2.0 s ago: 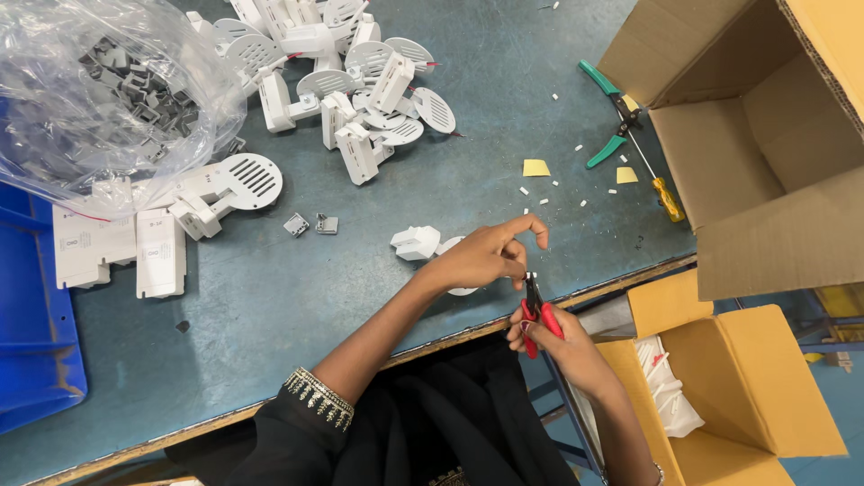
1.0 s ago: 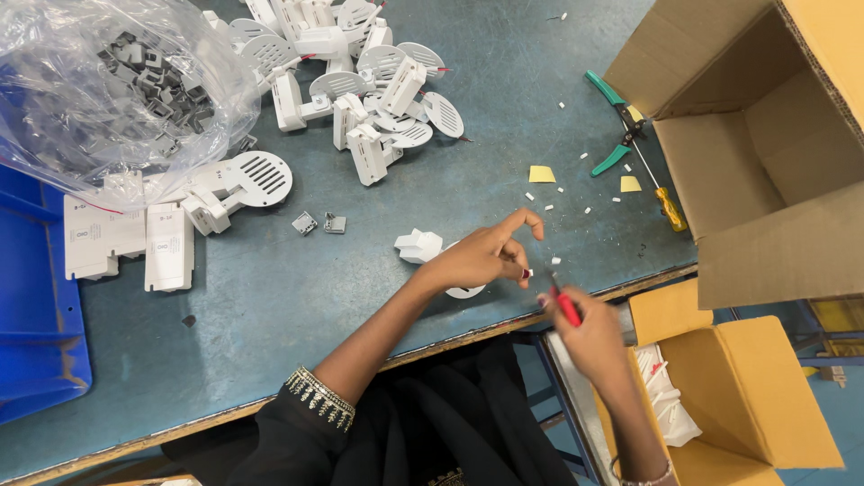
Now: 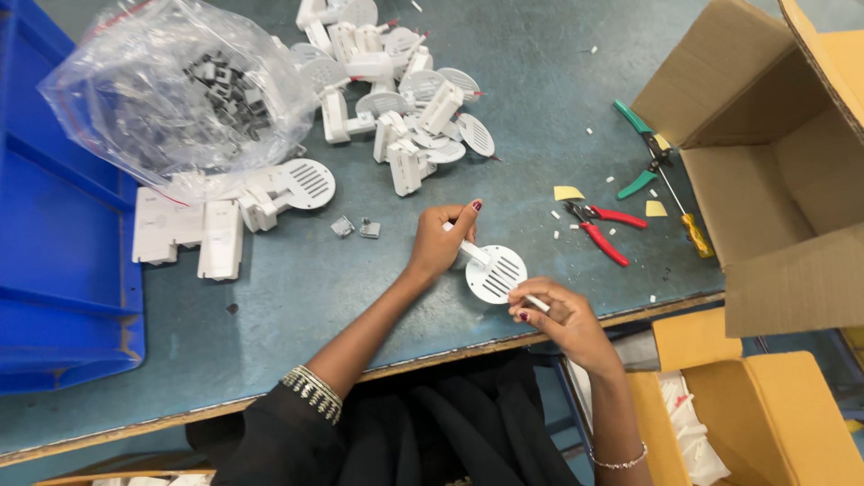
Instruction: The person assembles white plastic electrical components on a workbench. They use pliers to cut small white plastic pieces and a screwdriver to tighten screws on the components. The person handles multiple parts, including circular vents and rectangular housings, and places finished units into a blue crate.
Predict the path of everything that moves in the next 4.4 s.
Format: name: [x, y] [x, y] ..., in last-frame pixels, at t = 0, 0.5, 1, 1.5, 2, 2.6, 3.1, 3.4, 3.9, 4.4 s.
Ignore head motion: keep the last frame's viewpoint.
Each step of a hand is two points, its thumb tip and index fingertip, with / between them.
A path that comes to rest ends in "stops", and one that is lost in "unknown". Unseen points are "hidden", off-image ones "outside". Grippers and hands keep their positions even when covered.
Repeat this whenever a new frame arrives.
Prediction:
white plastic assembly with round vent: [486, 266] [481, 270] [473, 260] stops
left hand: [477, 205]/[469, 240] [465, 209]/[464, 245] [451, 203]/[451, 238] [449, 202]/[447, 236] [445, 198]/[445, 235] [463, 210]/[453, 233] [459, 210]/[455, 233] stops
right hand: [523, 315]/[513, 294] [497, 269]/[498, 267] [499, 273]/[497, 255] [477, 268]/[475, 250] [479, 261]/[481, 245] [503, 283]/[496, 279] [489, 268]/[491, 263] [491, 272]/[484, 260] [481, 268]/[490, 265] [481, 272]/[481, 257]

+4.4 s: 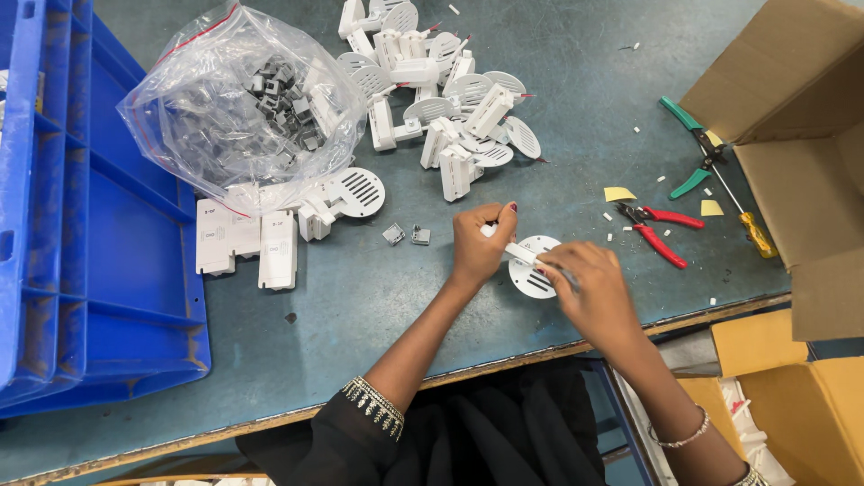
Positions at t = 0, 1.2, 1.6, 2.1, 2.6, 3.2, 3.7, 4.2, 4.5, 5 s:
white plastic assembly with round vent: [527, 261] [532, 264] [536, 269] [540, 274] [461, 85] [444, 120] stops
white plastic assembly with round vent: [342, 201] [342, 201] [342, 201] [342, 201] [342, 201] [342, 201] [358, 199] [403, 229] [511, 331] [517, 323]
left hand: [513, 207]/[511, 234] [518, 212]/[517, 238] [527, 217]/[515, 243] [531, 221]/[519, 242] [407, 68]/[423, 99] [421, 112]/[411, 101] [337, 204]/[336, 184] [389, 226]/[379, 204] [480, 306]/[462, 272] [492, 308]/[483, 287]
right hand: [541, 273]/[541, 257] [544, 274]/[546, 262] [551, 282]/[554, 272] [571, 281]/[565, 273] [598, 261]/[580, 265] [602, 259]/[583, 268] [596, 262]/[581, 268] [589, 270]/[576, 270] [534, 324]/[530, 299] [519, 316]/[520, 294]

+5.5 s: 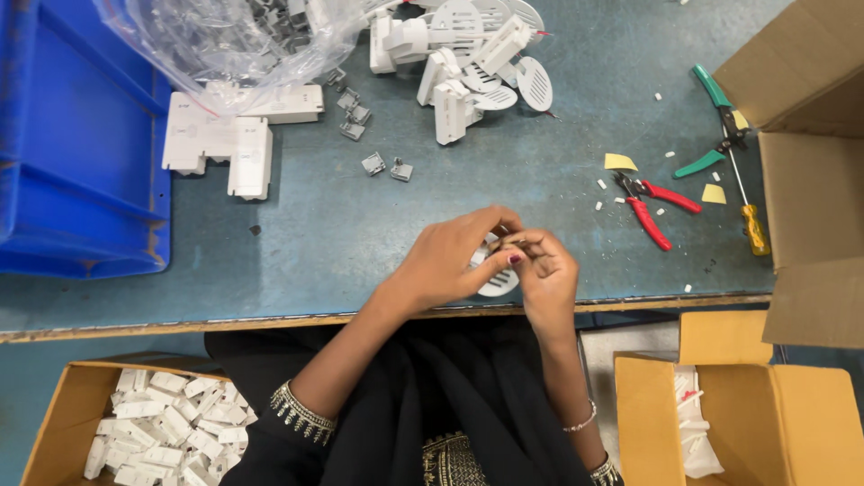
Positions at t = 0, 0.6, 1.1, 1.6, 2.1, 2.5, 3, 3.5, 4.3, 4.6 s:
white plastic assembly with round vent: [494, 270] [542, 249] [573, 230] [578, 226] [545, 219] [514, 228] [503, 243] [491, 248] [483, 246] [484, 249]
thin white sleeve tube: hidden hidden hidden [730, 428] [640, 275] [596, 242] [584, 229] [587, 229] [567, 231] [556, 231]
left hand: [515, 259]/[510, 230] [513, 246]/[509, 241] [513, 216]/[514, 214] [515, 217]/[514, 217] [503, 217]/[507, 212] [507, 231]/[509, 227] [511, 236]/[512, 232] [510, 240]/[514, 233] [501, 245]/[514, 199] [486, 262]/[520, 207]
right hand: [512, 250]/[508, 241] [530, 252]/[533, 245] [738, 407]/[737, 418] [749, 414]/[736, 421] [631, 280]/[633, 263] [572, 241]/[573, 233] [561, 227]/[563, 225] [561, 226]/[565, 230] [537, 233]/[542, 226] [529, 241]/[521, 238]

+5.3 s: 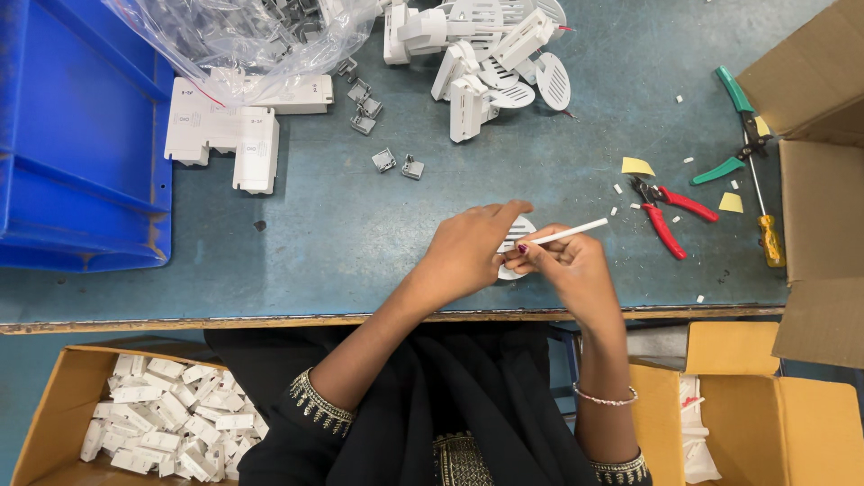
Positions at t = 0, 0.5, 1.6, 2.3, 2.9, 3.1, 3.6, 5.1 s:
white plastic assembly with round vent: [514, 248] [480, 247] [470, 256] stops
thin white sleeve tube: [562, 235] [550, 266] [513, 266] [537, 234] [528, 252] [527, 245] [525, 243] [515, 242]
left hand: [502, 255]/[526, 207] [489, 270]/[487, 215] [492, 267]/[485, 233] stops
right hand: [528, 246]/[519, 244] [512, 268]/[504, 257] [506, 269]/[494, 254] [502, 257]/[503, 245] [520, 255]/[517, 249] [510, 250]/[511, 247] [506, 254]/[504, 247] [506, 259]/[497, 248]

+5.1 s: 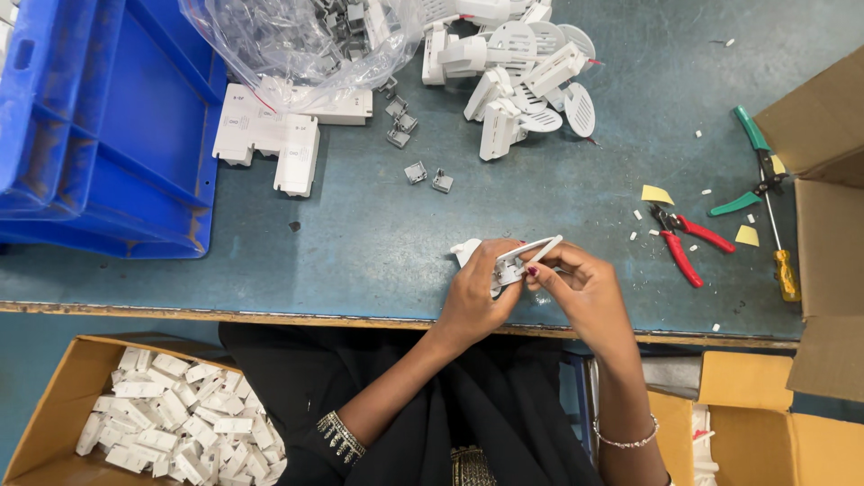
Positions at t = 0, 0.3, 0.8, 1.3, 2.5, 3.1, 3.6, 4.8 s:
thin white sleeve tube: [543, 252] [543, 251] [541, 256] [541, 251] [533, 264] [530, 265] [539, 262] [538, 260]

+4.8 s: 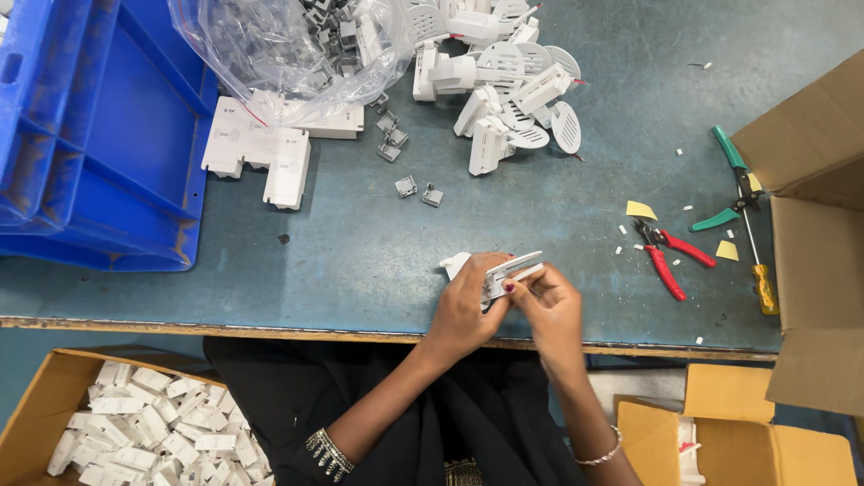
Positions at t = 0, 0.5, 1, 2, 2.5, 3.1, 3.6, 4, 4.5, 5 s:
right hand: [511, 284]/[511, 281] [519, 281]/[520, 275] [514, 284]/[515, 274] [516, 289]/[513, 279] [520, 283]/[517, 284] [525, 292]/[515, 278] [516, 282]/[516, 282] [531, 289]/[524, 275] [510, 282]/[515, 298] [518, 283]/[514, 279]

